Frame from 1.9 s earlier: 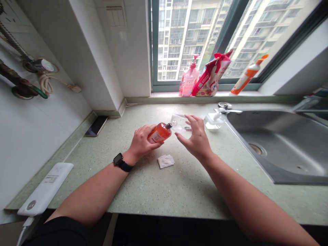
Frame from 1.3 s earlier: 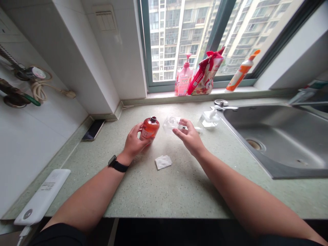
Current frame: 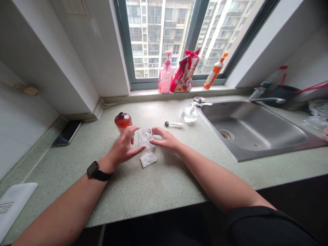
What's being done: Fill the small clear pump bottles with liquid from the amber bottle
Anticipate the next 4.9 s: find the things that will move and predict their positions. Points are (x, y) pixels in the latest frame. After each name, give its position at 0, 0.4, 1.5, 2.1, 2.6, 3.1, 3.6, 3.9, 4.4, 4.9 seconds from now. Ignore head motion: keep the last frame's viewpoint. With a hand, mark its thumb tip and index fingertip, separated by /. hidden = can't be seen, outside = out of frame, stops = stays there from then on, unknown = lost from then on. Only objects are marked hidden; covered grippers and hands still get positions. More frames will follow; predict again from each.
white pump head with tube: (177, 125) (177, 125) (177, 121) (156, 110) (151, 124) (144, 132) stops
right hand: (148, 143)/(148, 133) (151, 141)/(148, 132) (176, 125)/(177, 123) (154, 113)/(156, 110) (152, 128)/(151, 126) (148, 135)/(141, 133) (148, 138)/(143, 134) (141, 139)/(147, 133) (148, 136)/(141, 135) (142, 139)/(147, 133)

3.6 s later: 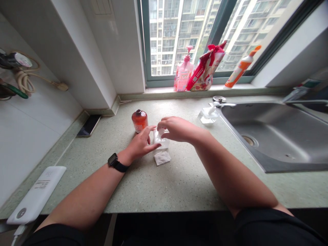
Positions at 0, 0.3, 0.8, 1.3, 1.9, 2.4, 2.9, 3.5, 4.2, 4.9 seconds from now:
right hand: (163, 136)/(158, 133) (156, 138)/(162, 131) (163, 135)/(157, 133) (157, 137)/(162, 131) (163, 134)/(158, 133) (160, 137)/(159, 129) (163, 135)/(158, 132) stops

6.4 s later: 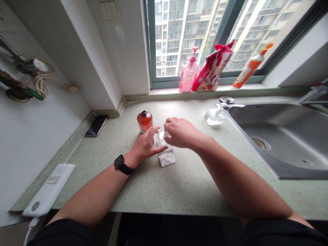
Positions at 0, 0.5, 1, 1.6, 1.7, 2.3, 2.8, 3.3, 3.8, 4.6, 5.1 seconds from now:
small clear square bottle: (163, 140) (162, 137) (113, 118) (116, 119) stops
small clear square bottle: (215, 118) (215, 118) (215, 118) (215, 118) (215, 118) (215, 118) (215, 118) (217, 117) (181, 127) (170, 141) (169, 141)
white pump head with tube: (167, 133) (165, 131) (109, 114) (113, 116) stops
white pump head with tube: (219, 111) (219, 111) (219, 111) (219, 111) (219, 111) (219, 111) (219, 111) (221, 110) (186, 120) (171, 132) (171, 132)
folded white tissue: (167, 159) (167, 159) (167, 159) (167, 159) (167, 159) (167, 159) (169, 162) (170, 167) stops
left hand: (168, 148)/(161, 129) (166, 150)/(156, 129) (118, 118)/(104, 114) (121, 121)/(108, 116) (121, 121)/(108, 116) (154, 136)/(150, 135) (173, 165)/(172, 165) (173, 155)/(171, 155) (167, 145)/(165, 128) stops
right hand: (166, 136)/(166, 133) (161, 133)/(166, 125) (172, 114)/(175, 115) (167, 137)/(170, 133) (167, 138)/(171, 134) (189, 126)/(194, 128) (212, 122)/(230, 118) (211, 117)/(223, 113) (181, 133)/(184, 120) (166, 138)/(170, 135) (170, 138)/(169, 134)

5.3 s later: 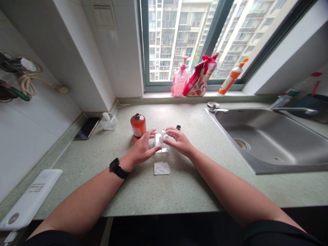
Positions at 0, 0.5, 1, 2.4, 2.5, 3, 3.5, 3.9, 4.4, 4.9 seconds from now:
white pump head with tube: (163, 134) (164, 134) (164, 133) (172, 129) (174, 128) (177, 133) (177, 135) (178, 135) (194, 127) (191, 129)
right hand: (162, 142)/(161, 137) (163, 141)/(163, 136) (163, 142)/(162, 137) (171, 133)/(169, 127) (172, 133)/(171, 127) (176, 137)/(177, 132) (177, 139)/(178, 135) (177, 139)/(178, 134) (191, 129)/(192, 128) (189, 130)/(189, 129)

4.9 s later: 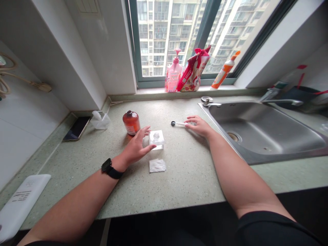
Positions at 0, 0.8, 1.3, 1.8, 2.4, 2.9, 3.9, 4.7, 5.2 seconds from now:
amber bottle: (131, 122) (131, 122) (131, 122) (132, 124) (142, 129) (140, 126) (145, 131) stops
small clear square bottle: (156, 140) (157, 140) (157, 140) (159, 134) (167, 103) (164, 115) stops
left hand: (155, 146)/(151, 127) (155, 146)/(150, 127) (136, 128)/(118, 112) (138, 129)/(129, 120) (147, 136)/(139, 122) (144, 135)/(136, 119) (147, 140)/(143, 123) stops
right hand: (184, 126)/(184, 124) (167, 137)/(164, 121) (160, 149)/(156, 134) (160, 143)/(161, 131) (166, 113)/(169, 100) (166, 124)/(165, 108) (166, 126)/(161, 111) (167, 125)/(159, 110) (167, 124)/(158, 107)

